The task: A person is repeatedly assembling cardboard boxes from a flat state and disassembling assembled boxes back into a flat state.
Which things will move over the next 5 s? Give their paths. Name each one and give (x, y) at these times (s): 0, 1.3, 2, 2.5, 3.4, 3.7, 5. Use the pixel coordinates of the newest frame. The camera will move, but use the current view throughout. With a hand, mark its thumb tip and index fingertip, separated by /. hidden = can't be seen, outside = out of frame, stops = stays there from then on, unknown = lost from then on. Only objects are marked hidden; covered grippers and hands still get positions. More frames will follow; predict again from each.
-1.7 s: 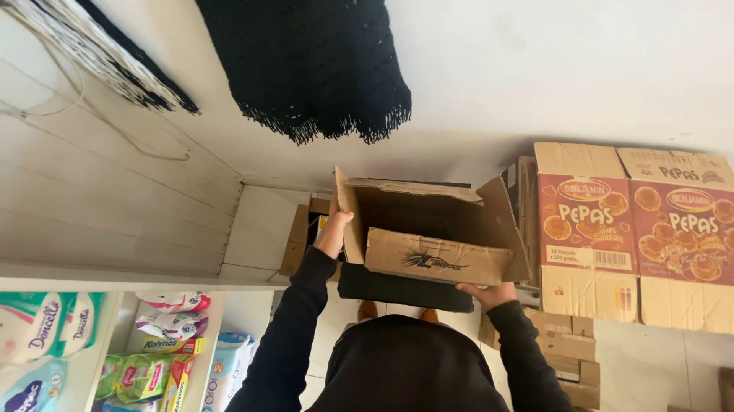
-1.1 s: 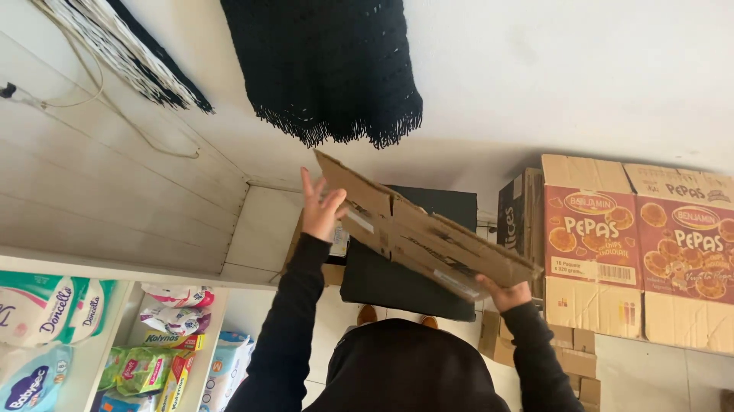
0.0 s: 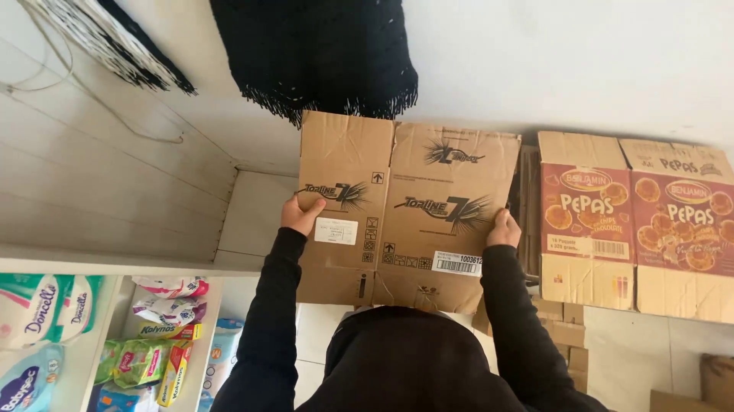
brown Topline 7 cardboard box: (404, 213) (383, 219) (407, 223) (513, 229) (615, 220) (626, 213) (631, 217)
left hand: (328, 201)/(316, 197) (315, 210)/(304, 207) (327, 221)/(325, 199) (442, 201)/(435, 184) (559, 213)/(532, 211) (582, 211)/(542, 205) (566, 254)/(563, 231)
right hand: (504, 206)/(498, 208) (450, 236)/(460, 235) (484, 259)/(492, 258) (607, 315)/(632, 307) (721, 267)/outside (716, 258)/outside (621, 235)/(643, 219)

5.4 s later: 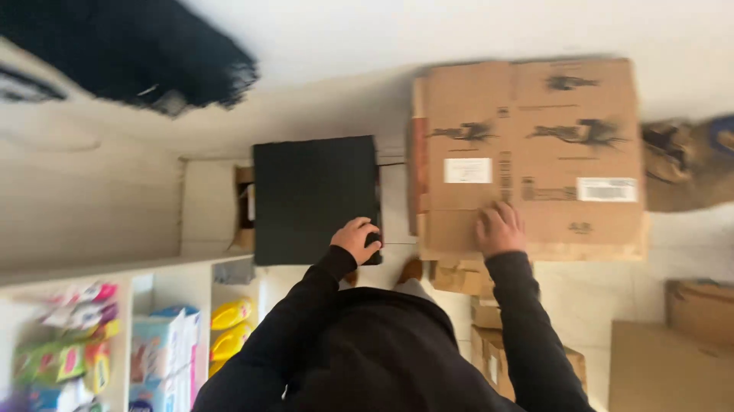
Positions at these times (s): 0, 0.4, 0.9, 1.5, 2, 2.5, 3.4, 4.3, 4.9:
brown cardboard box with green Mogul logos: (533, 366) (533, 366) (533, 366) (533, 366) (533, 366) (550, 389) (528, 396) (314, 294) (302, 253)
left hand: (380, 243)/(378, 232) (310, 266)/(311, 258) (340, 291)/(342, 286) (449, 337)/(450, 333) (508, 358)/(507, 352) (537, 381)/(529, 352) (522, 348)/(517, 333) (278, 305)/(279, 253) (284, 256)/(277, 219)
right hand: (478, 220)/(483, 210) (380, 277)/(379, 275) (407, 373)/(410, 368) (435, 394)/(435, 390) (487, 384)/(489, 383) (520, 397)/(527, 411) outside/(549, 405) (372, 290)/(387, 257) (308, 230)/(302, 168)

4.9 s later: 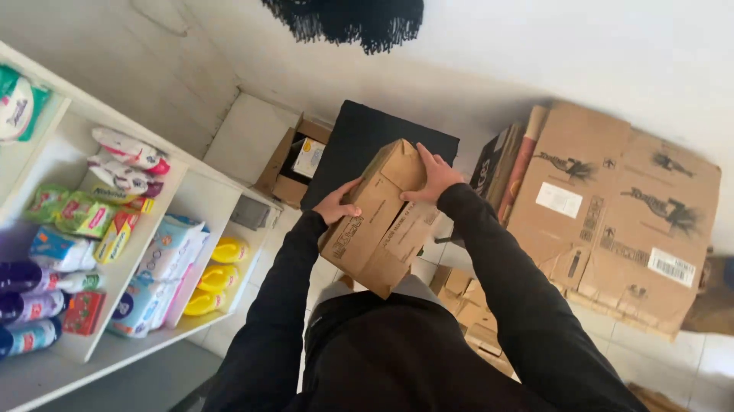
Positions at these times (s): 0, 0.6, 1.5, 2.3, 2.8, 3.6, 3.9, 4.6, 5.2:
brown cardboard box with green Mogul logos: (384, 217) (388, 192) (380, 180) (379, 188) (372, 189) (372, 180) (371, 180) stops
left hand: (363, 214)/(362, 179) (348, 162)/(327, 160) (357, 181)/(345, 133) (317, 162)/(316, 125) (313, 145)/(323, 148) (325, 172)/(309, 134) (328, 178)/(310, 133) (348, 172)/(323, 124) (342, 171)/(326, 137)
right hand: (399, 199)/(417, 143) (411, 177)/(446, 152) (396, 178)/(442, 163) (445, 195)/(451, 189) (447, 175)/(441, 186) (420, 201)/(440, 195) (416, 199)/(437, 198) (400, 173)/(434, 170) (394, 169)/(430, 165)

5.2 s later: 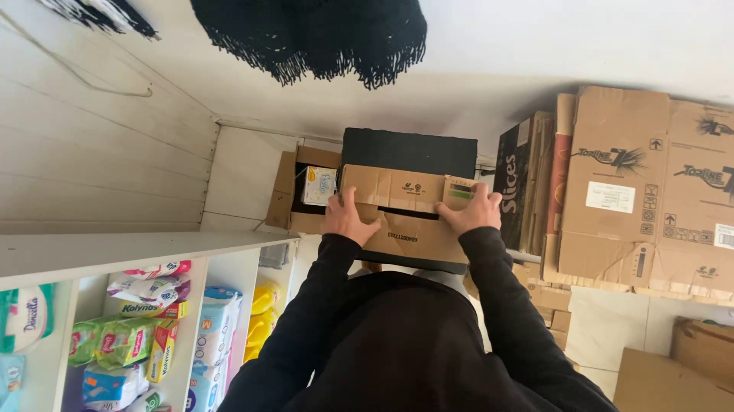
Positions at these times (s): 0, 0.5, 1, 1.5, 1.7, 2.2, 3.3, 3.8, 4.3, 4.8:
brown cardboard box with green Mogul logos: (407, 214) (411, 217) (407, 215) (415, 217) (419, 197) (414, 200) (388, 208) (393, 198) (467, 196) (599, 201)
left hand: (380, 223)/(353, 190) (333, 206)/(329, 175) (329, 201)/(328, 174) (332, 171)/(331, 176) (314, 169)/(341, 175) (363, 206)/(347, 175) (300, 195)/(285, 188) (314, 188)/(299, 179) (388, 159)/(371, 141) (540, 170)/(499, 156)
right hand: (435, 206)/(473, 191) (497, 207)/(499, 202) (500, 205)/(489, 207) (499, 194)/(478, 195) (524, 198)/(496, 193) (511, 205)/(501, 186) (463, 223)/(469, 216) (476, 222)/(485, 227) (596, 241)/(616, 243) outside

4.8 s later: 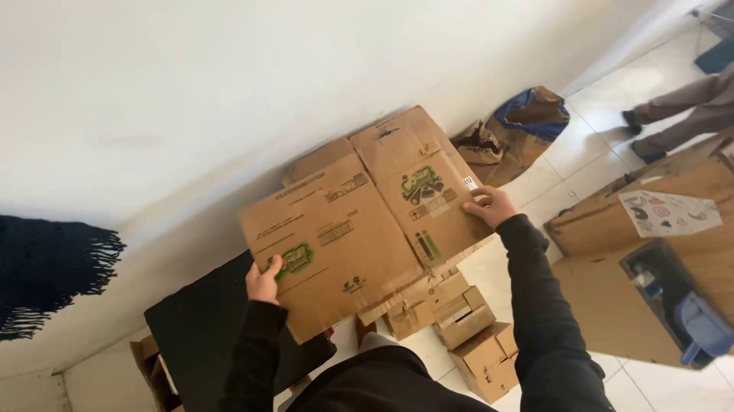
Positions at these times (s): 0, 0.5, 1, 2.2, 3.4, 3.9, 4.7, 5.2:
brown cardboard box with green Mogul logos: (367, 229) (389, 201) (388, 202) (398, 204) stops
small brown box with M logo and red-printed tape: (489, 360) (489, 360) (489, 360) (489, 360) (489, 360) (489, 360) (513, 370) (533, 391)
left hand: (283, 256)/(259, 260) (333, 213)/(303, 227) (331, 227)/(317, 250) (336, 265)/(302, 278) outside outside/(464, 408) (497, 369)/(487, 349) (518, 387)/(509, 371)
right hand: (461, 205)/(472, 191) (462, 175)/(481, 165) (453, 183)/(471, 174) (470, 224)/(483, 206) outside outside (497, 399)/(506, 406) outside

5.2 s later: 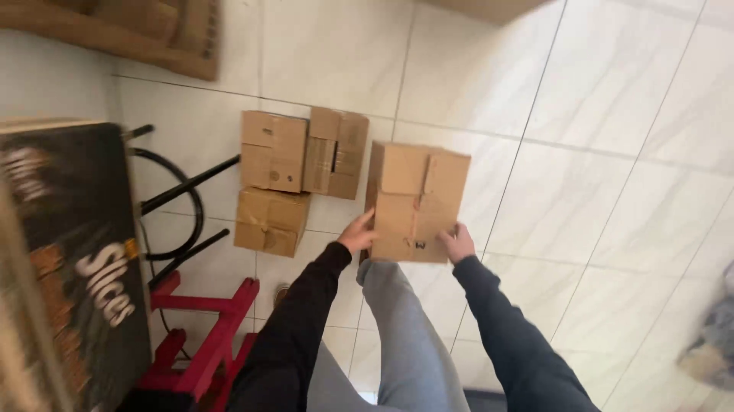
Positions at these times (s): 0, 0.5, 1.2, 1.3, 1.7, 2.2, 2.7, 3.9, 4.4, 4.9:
small brown box with M logo and red-printed tape: (417, 203) (361, 307) outside outside outside outside outside outside outside outside
left hand: (387, 233)/(379, 206) outside/(283, 359) outside outside outside outside outside outside outside outside
right hand: (435, 232)/(449, 223) (388, 410)/(421, 339) outside outside outside outside outside outside outside outside

